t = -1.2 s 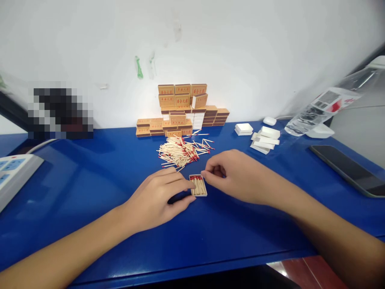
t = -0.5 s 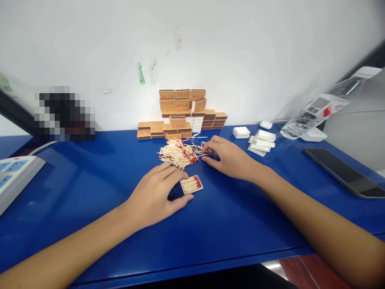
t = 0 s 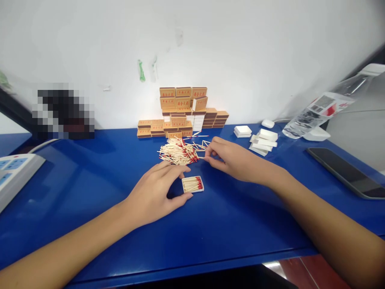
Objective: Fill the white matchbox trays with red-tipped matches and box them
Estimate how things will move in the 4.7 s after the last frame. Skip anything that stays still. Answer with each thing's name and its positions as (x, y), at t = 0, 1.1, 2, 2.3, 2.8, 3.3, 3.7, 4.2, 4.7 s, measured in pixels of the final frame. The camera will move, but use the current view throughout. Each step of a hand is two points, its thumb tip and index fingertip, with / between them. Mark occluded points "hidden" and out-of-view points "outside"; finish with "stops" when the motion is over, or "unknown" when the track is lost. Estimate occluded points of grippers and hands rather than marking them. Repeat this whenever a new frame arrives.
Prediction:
left hand: (190, 193)/(191, 172) (189, 193)/(193, 168) (188, 194)/(193, 170) (193, 199)/(193, 172) (195, 204)/(197, 181) (192, 196)/(198, 183) (198, 201)/(191, 178) (198, 194)/(191, 174) (192, 192)/(193, 171)
right hand: (206, 160)/(208, 163) (199, 188)/(199, 192) (201, 176)/(202, 180) (212, 151)/(210, 152) (203, 153)/(206, 155) (205, 155)/(210, 159) (200, 175)/(204, 179) (198, 180)/(198, 183) (197, 179)/(199, 181)

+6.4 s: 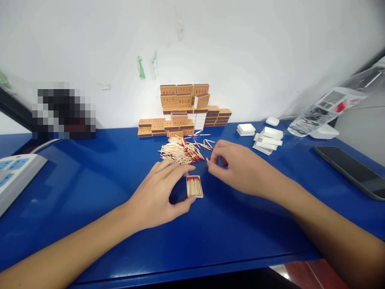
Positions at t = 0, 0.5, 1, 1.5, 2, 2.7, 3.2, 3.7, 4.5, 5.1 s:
white matchbox tray: (194, 186) (195, 184) (197, 184) (195, 183) (197, 185) (206, 160) (203, 159) (199, 160) hidden hidden
orange matchbox sleeve: (225, 111) (225, 111) (225, 111) (223, 109) (191, 172) (181, 160) (182, 161) (189, 161) (150, 131) (143, 126)
left hand: (191, 195)/(197, 169) (192, 191)/(195, 177) (191, 192)/(195, 173) (191, 189)/(194, 169) (188, 181)/(188, 158) (177, 171)/(175, 153) (180, 172)/(177, 152) (182, 172)/(182, 151) (148, 138)/(147, 127) (141, 134)/(138, 125)
right hand: (209, 164)/(214, 171) (216, 142)/(218, 148) (233, 117)/(234, 117) (225, 110)/(232, 113) (194, 164)/(204, 175) (214, 167)/(208, 159) (210, 165)/(205, 155) (203, 168)/(193, 154) (202, 173)/(193, 142) (217, 145)/(212, 146)

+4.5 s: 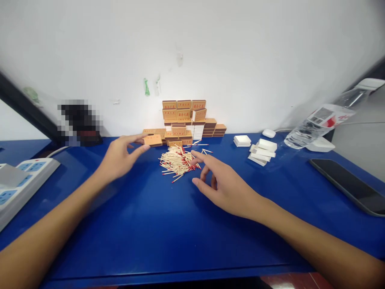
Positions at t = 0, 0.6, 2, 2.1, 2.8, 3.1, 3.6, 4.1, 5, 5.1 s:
white matchbox tray: (242, 139) (242, 139) (192, 189) (192, 189) (194, 189) (193, 188) (191, 191) (192, 191) (194, 197) (194, 196)
left hand: (151, 148)/(150, 137) (145, 143)/(143, 134) (187, 201)/(184, 183) (187, 201)/(184, 187) (184, 199)/(185, 188) (184, 198)/(185, 187) (183, 198)/(183, 188) (183, 197)/(185, 186) (185, 205)/(185, 190) (185, 205)/(185, 191)
right hand: (196, 181)/(190, 153) (212, 156)/(208, 156) (209, 148)/(211, 152) (208, 147)/(212, 150) (213, 155)/(214, 158) (207, 163)/(208, 165) (193, 189)/(191, 188) (197, 188)/(195, 191) (208, 161)/(204, 163) (207, 160)/(206, 164)

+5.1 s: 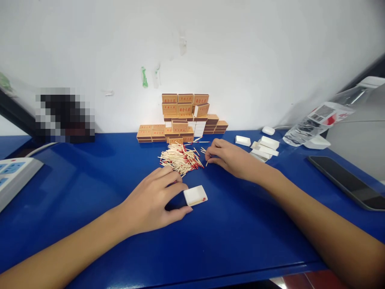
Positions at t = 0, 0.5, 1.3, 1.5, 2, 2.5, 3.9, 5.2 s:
white matchbox tray: (196, 196) (193, 193) (195, 200) (194, 199) (193, 197) (190, 188) stops
small bunch of red-tipped matches: hidden hidden (183, 158) (182, 159) (184, 154) (189, 176) (190, 189) (190, 190)
left hand: (190, 207)/(190, 192) (189, 203)/(187, 190) (190, 211)/(189, 196) (189, 210)/(189, 196) (187, 206)/(187, 194) (185, 198)/(185, 187) (186, 198)/(186, 188) (179, 186)/(179, 188)
right hand: (210, 158)/(209, 163) (198, 186)/(197, 190) (186, 163)/(187, 161) (184, 163)/(189, 160) (188, 158)/(188, 156) (197, 179)/(198, 177) (192, 188)/(191, 190) (198, 189)/(200, 182)

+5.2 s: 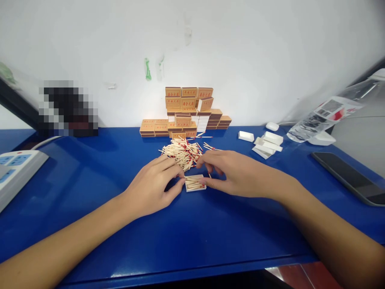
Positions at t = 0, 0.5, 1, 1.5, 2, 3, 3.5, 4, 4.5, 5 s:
left hand: (182, 179)/(182, 181) (185, 178)/(186, 179) (183, 177)/(186, 180) (185, 177)/(184, 180) (188, 179)/(189, 180) (189, 187)/(188, 188) (187, 192)/(186, 180) (186, 192)/(185, 184) (191, 197)/(189, 186) (191, 198)/(188, 186)
right hand: (202, 182)/(203, 175) (205, 191)/(206, 186) (204, 191)/(203, 184) (203, 192)/(203, 185) (203, 195)/(205, 184) (202, 175)/(205, 177) (201, 176)/(200, 180) (195, 194)/(194, 197) (222, 148)/(221, 149) (222, 149)/(223, 152)

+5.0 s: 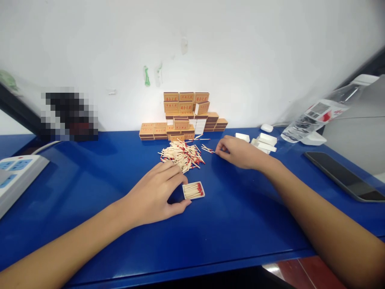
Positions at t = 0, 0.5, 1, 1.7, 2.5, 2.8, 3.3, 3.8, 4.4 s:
few red-tipped matches: (209, 149) (205, 148) (205, 151) (191, 183) hidden hidden hidden hidden hidden
right hand: (219, 151)/(220, 154) (206, 147)/(208, 147) (207, 150)/(211, 155) (193, 183)/(194, 185) (204, 156)/(205, 159) (207, 139)/(207, 141) (203, 140)/(204, 142) (192, 176)/(197, 181) (199, 164)/(201, 164)

